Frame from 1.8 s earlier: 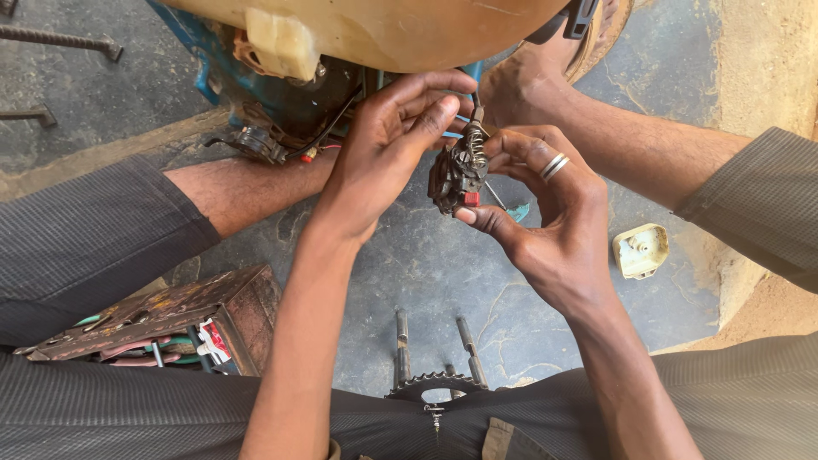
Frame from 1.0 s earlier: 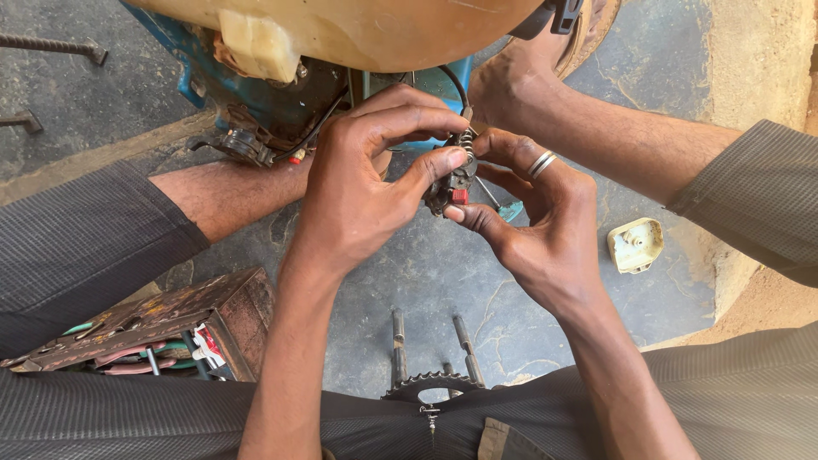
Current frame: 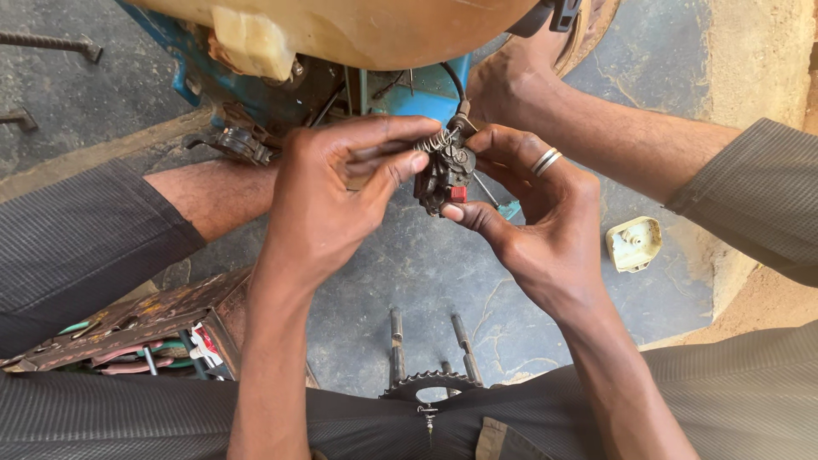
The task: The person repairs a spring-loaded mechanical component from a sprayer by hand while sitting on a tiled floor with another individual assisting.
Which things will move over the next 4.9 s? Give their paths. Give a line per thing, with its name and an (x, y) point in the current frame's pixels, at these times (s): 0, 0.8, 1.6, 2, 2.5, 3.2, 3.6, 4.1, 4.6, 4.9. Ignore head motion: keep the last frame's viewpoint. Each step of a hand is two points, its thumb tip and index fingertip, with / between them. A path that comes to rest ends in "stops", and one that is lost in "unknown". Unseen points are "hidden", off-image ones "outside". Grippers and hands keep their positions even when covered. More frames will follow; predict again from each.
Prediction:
small metal coil spring: (435, 142) (440, 144) (421, 148) (381, 232) hidden hidden hidden hidden hidden hidden
left hand: (426, 159)/(438, 118) (434, 153)/(440, 128) (425, 148)/(428, 130) (389, 227)/(389, 197) (429, 158)/(440, 143) (434, 157)/(433, 149) (437, 166)/(432, 150) (425, 175)/(426, 152) (410, 178)/(418, 154) (419, 179)/(419, 155)
right hand: (445, 213)/(469, 147) (445, 216)/(466, 150) (441, 214)/(466, 149) (443, 212)/(465, 144) (445, 213)/(465, 150) (436, 212)/(464, 149) (442, 214)/(465, 148) (455, 213)/(458, 148) (434, 216)/(451, 156) (433, 215)/(452, 151)

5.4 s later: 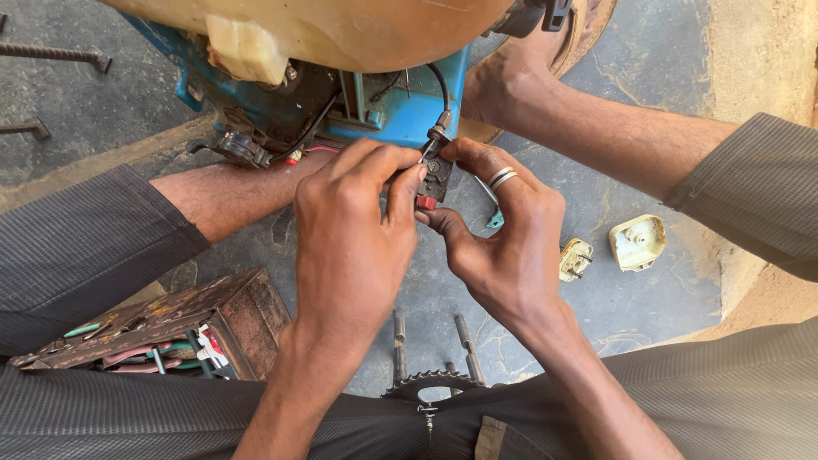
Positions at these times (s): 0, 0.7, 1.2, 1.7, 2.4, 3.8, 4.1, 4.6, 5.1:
black carburetor with red knob: (433, 180) (436, 170) (441, 162) (437, 172) (436, 174) (447, 171) (443, 172) (438, 172) (436, 175)
left hand: (420, 168)/(415, 161) (423, 163)/(407, 165) (425, 164)/(407, 160) (422, 173)/(418, 155) (420, 165)/(424, 146) (448, 168)/(455, 131) (436, 158)/(437, 139) (416, 167)/(433, 138) (402, 175)/(428, 143)
right hand: (429, 211)/(450, 151) (444, 212)/(448, 147) (441, 201)/(450, 142) (439, 206)/(452, 143) (428, 204)/(458, 140) stops

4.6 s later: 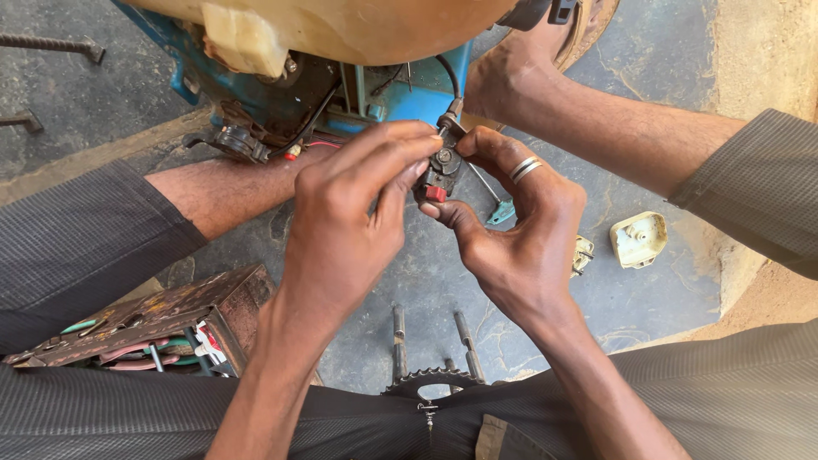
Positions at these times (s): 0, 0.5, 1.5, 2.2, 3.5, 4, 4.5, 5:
left hand: (416, 169)/(432, 140) (401, 178)/(427, 146) (395, 154)/(446, 133) (389, 177)/(442, 138) (380, 164)/(428, 143) (382, 172)/(420, 139) (410, 165)/(421, 146) (410, 167)/(423, 145)
right hand: (430, 206)/(461, 145) (429, 209)/(460, 145) (426, 210)/(448, 155) (420, 213)/(449, 159) (421, 215)/(443, 162) (415, 213)/(445, 152) stops

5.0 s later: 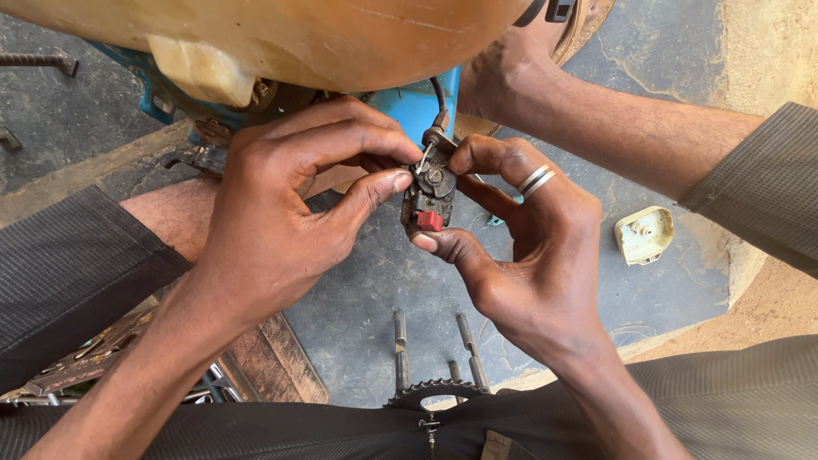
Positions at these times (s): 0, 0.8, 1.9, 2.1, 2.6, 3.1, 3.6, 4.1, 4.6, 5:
left hand: (404, 183)/(417, 159) (409, 202)/(411, 169) (421, 202)/(422, 170) (415, 203)/(412, 170) (403, 205)/(406, 177) (402, 207)/(401, 179) (408, 206)/(408, 172) (415, 204)/(422, 168) (424, 203)/(434, 149) (413, 204)/(436, 145)

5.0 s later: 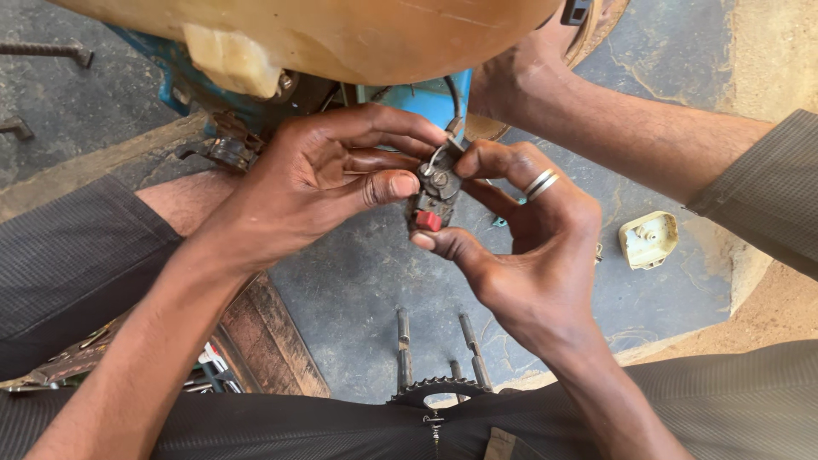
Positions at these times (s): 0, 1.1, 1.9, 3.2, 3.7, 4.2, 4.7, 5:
left hand: (416, 199)/(437, 144) (423, 171)/(427, 173) (420, 190)/(425, 166) (412, 191)/(412, 170) (416, 182)/(416, 166) (423, 174)/(423, 162) (433, 190)/(433, 158) (425, 185)/(431, 157)

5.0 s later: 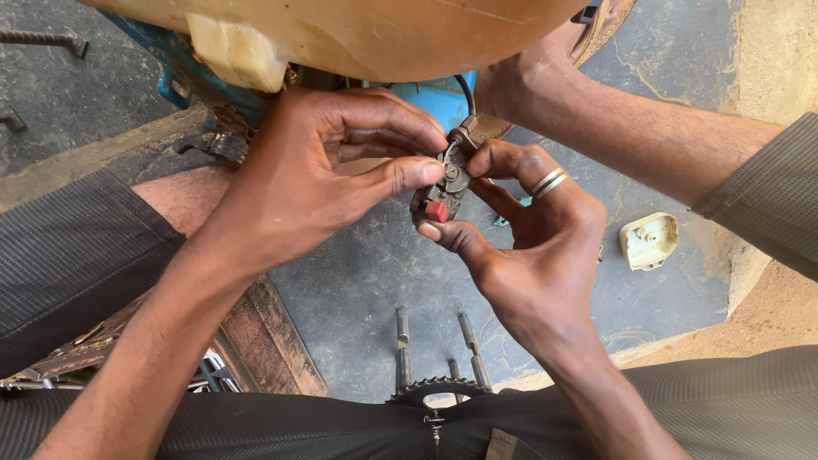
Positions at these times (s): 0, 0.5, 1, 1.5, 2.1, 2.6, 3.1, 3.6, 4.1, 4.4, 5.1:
black carburetor with red knob: (441, 192) (443, 188) (441, 191) (446, 193) (437, 193) (449, 202) (461, 212) (459, 208) (466, 204) (469, 202) (475, 199)
black throttle lever assembly: (222, 148) (222, 148) (222, 148) (222, 148) (222, 148) (222, 148) (231, 171) (223, 168) (235, 171) (232, 166) (241, 155)
left hand: (434, 177)/(440, 148) (433, 168)/(441, 153) (419, 175)/(439, 156) (409, 207)/(441, 168) (423, 187)/(429, 162) (135, 174)/(122, 152) (206, 151)/(182, 139) (207, 144)/(159, 126) (208, 153)/(204, 151) (200, 159)/(189, 149) (210, 138)/(201, 132)
right hand: (425, 225)/(462, 173) (427, 222)/(463, 173) (429, 227)/(461, 176) (434, 224)/(466, 174) (431, 233)/(456, 167) (451, 247)/(484, 128) (447, 265)/(475, 146) (439, 264)/(473, 138) (445, 250)/(482, 133) (444, 248)/(482, 129) (444, 244)/(485, 127)

